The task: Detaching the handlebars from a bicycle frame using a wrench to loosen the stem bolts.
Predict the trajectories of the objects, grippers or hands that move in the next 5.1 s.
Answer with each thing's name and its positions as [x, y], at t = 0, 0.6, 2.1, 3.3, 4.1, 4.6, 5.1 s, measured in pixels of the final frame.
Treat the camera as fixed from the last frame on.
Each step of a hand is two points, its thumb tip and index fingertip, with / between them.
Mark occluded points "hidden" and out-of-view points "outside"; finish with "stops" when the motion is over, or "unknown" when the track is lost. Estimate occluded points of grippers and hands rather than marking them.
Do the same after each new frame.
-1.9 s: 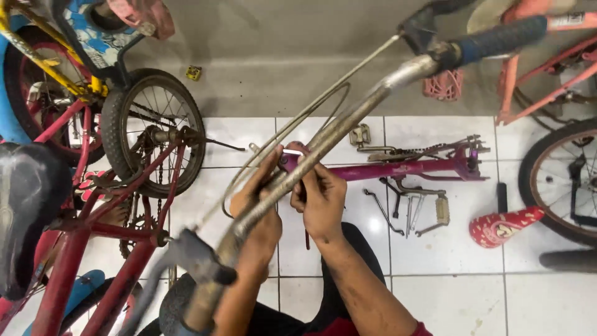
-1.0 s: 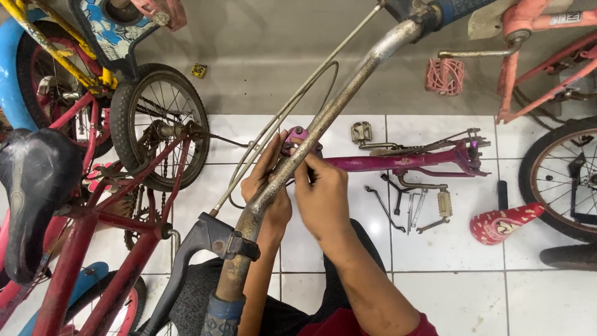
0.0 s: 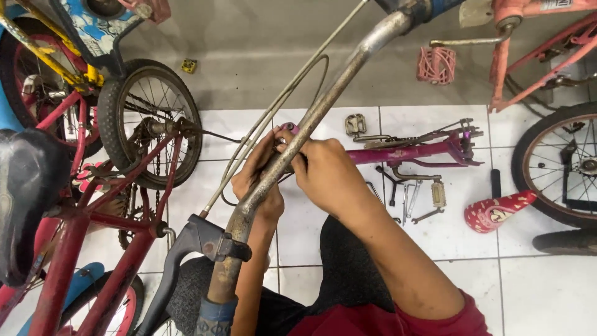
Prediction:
long silver hex key: hidden hidden [297, 145] [309, 156] [307, 163] [305, 158] [314, 150]
metal handlebar with blue grips and pink clamp: [295, 140] [287, 132] [299, 146] [292, 154] [292, 162] stops
magenta bicycle frame: [396, 154] [396, 154] [396, 154] [396, 154] [396, 154] [396, 154] [396, 169]
left hand: [272, 167]/[274, 129] [279, 164]/[274, 134] [214, 182]/[208, 191] [212, 159]/[182, 176] [324, 185]/[285, 136] [317, 179]/[283, 147] [317, 185]/[287, 147]
right hand: [297, 157]/[284, 144] [292, 147]/[290, 141] [299, 158]/[313, 149] [313, 156]/[339, 158] [308, 161]/[332, 165] [311, 150]/[333, 154] [322, 134]/[337, 128]

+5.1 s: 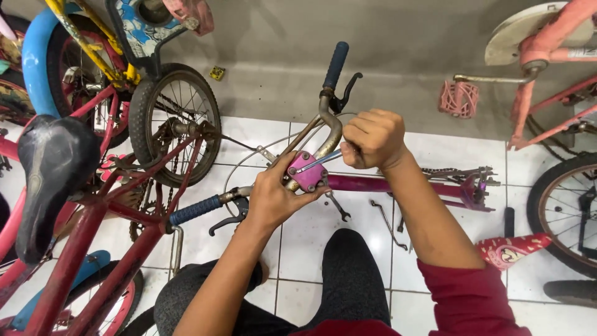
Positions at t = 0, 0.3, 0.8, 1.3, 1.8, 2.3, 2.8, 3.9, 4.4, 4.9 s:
long silver hex key: [328, 158] [321, 167] [328, 152] [322, 155] [320, 161] [314, 152] [305, 143] hidden [312, 203] [345, 157]
magenta bicycle frame: [406, 187] [407, 194] [417, 172] [410, 176] [407, 180] stops
left hand: [328, 192]/[303, 153] [321, 190]/[297, 154] [340, 178]/[303, 157] [333, 179]/[304, 156] [327, 184]/[306, 151] [325, 190]/[303, 156] [325, 192]/[302, 159] [326, 189]/[307, 159] [331, 180]/[306, 151] [327, 188]/[306, 156]
right hand: [337, 144]/[352, 140] [338, 145]/[347, 158] [337, 119]/[358, 140] [326, 137]/[340, 149] [320, 143]/[347, 156] [306, 126]/[338, 136] [280, 123]/[310, 126] [179, 155]/[214, 179] [316, 274]/[314, 255] [394, 110]/[391, 127]

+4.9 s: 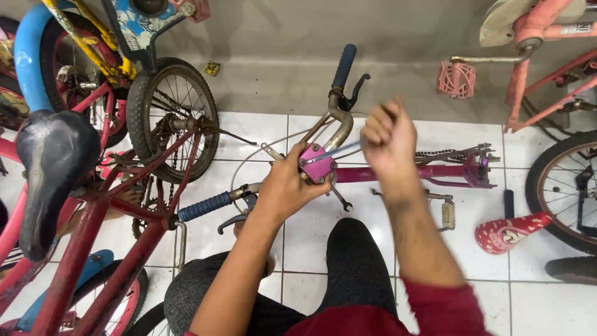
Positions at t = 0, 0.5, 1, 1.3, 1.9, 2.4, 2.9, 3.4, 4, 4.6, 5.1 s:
long silver hex key: [348, 147] [329, 167] [306, 191] [333, 186] [352, 135] [324, 126] [221, 142] [302, 212] [337, 132] [257, 90] [330, 209]
metal handlebar with blue grips and pink clamp: [316, 162] [317, 168] [321, 148] [321, 149] [322, 152] [325, 161] [324, 156] [315, 148] [319, 157] [310, 149] [314, 147]
left hand: [334, 179]/[310, 148] [330, 186]/[310, 166] [341, 163]/[315, 137] [342, 165]/[317, 137] [342, 168]/[319, 140] [342, 176]/[317, 149] [336, 176]/[309, 143] [312, 171]/[307, 139] [336, 172]/[311, 140] [310, 156]/[305, 154] [329, 163]/[312, 134]
right hand: [396, 99]/[394, 115] [219, 62]/[245, 73] [270, 258]/[288, 250] [375, 239]/[355, 248] [407, 94]/[400, 122] [330, 44]/[328, 63] [230, 139]/[239, 140] [279, 216]/[297, 189] [334, 140]/[313, 129] [299, 143]/[296, 103] [321, 151]/[321, 161]

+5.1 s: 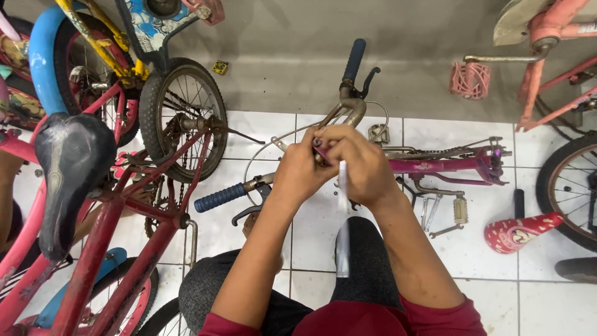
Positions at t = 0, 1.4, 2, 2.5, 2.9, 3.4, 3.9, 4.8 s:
long silver hex key: [343, 213] [310, 189] [401, 153] [421, 174] [417, 153] [399, 131] [398, 125] [394, 127]
left hand: [340, 165]/[322, 135] [341, 166]/[324, 121] [350, 159]/[329, 120] [349, 154]/[325, 122] [350, 153]/[324, 123] [349, 151]/[325, 128] [350, 150]/[329, 122] [352, 157]/[336, 119]
right hand: [334, 154]/[333, 165] [324, 140]/[320, 135] [363, 132]/[340, 128] [374, 132]/[362, 122] [366, 110]/[347, 129] [342, 106]/[332, 123] [343, 104]/[331, 117] [344, 112]/[337, 120]

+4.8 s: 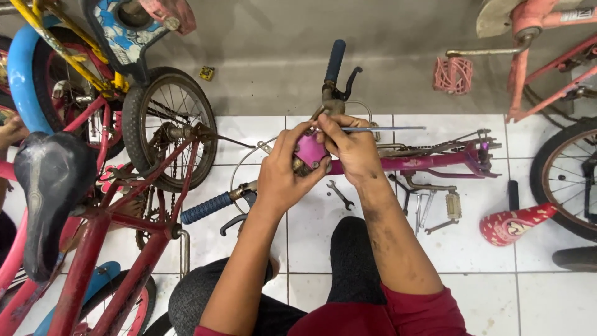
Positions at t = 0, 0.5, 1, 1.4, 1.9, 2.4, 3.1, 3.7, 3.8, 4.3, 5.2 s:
long silver hex key: [373, 129] [386, 162] [371, 223] [357, 214] [344, 142] [320, 127] [365, 124] [360, 89] [351, 88] [327, 126] [284, 195]
left hand: [331, 162]/[311, 124] [298, 138]/[311, 117] [302, 138]/[313, 118] [303, 139]/[313, 119] [300, 138]/[310, 118] [299, 140]/[308, 119] [304, 140]/[309, 120] [315, 146]/[306, 122] [316, 146]/[307, 122] [316, 148]/[311, 121] [312, 154]/[309, 127]
right hand: [321, 116]/[316, 124] [369, 137]/[354, 116] [357, 204]/[342, 183] [356, 198]/[342, 197] [348, 146]/[341, 127] [325, 131]/[318, 120] [317, 126]/[320, 124] [310, 130]/[306, 126] [307, 120]/[301, 118] [316, 102]/[352, 54] [308, 152]/[283, 145]

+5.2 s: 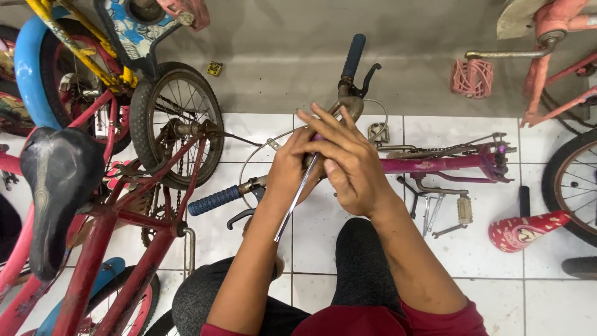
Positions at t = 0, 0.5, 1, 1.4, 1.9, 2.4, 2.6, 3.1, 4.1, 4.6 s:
long silver hex key: [296, 199] [335, 142] [376, 83] [307, 60] [290, 183] [357, 133] [382, 114] [365, 137] [328, 184] hidden
metal handlebar with blue grips and pink clamp: [319, 149] [326, 141] [324, 140] [319, 140] [324, 145] [320, 143] [324, 145] [319, 143] [326, 143] [330, 141]
left hand: [324, 157]/[321, 129] [330, 143]/[326, 118] [327, 146]/[323, 118] [326, 145]/[322, 119] [326, 150]/[325, 123] [327, 152]/[325, 121] [329, 150]/[324, 122] [314, 140]/[323, 120] [316, 136]/[326, 114] [318, 137]/[328, 116]
right hand: [322, 156]/[296, 148] [352, 140]/[326, 118] [315, 121]/[347, 84] [323, 122]/[332, 80] [335, 141]/[309, 143] [327, 139]/[329, 119] [338, 124]/[326, 118] [322, 114]/[341, 82] [360, 145]/[331, 120] [350, 123]/[333, 116]

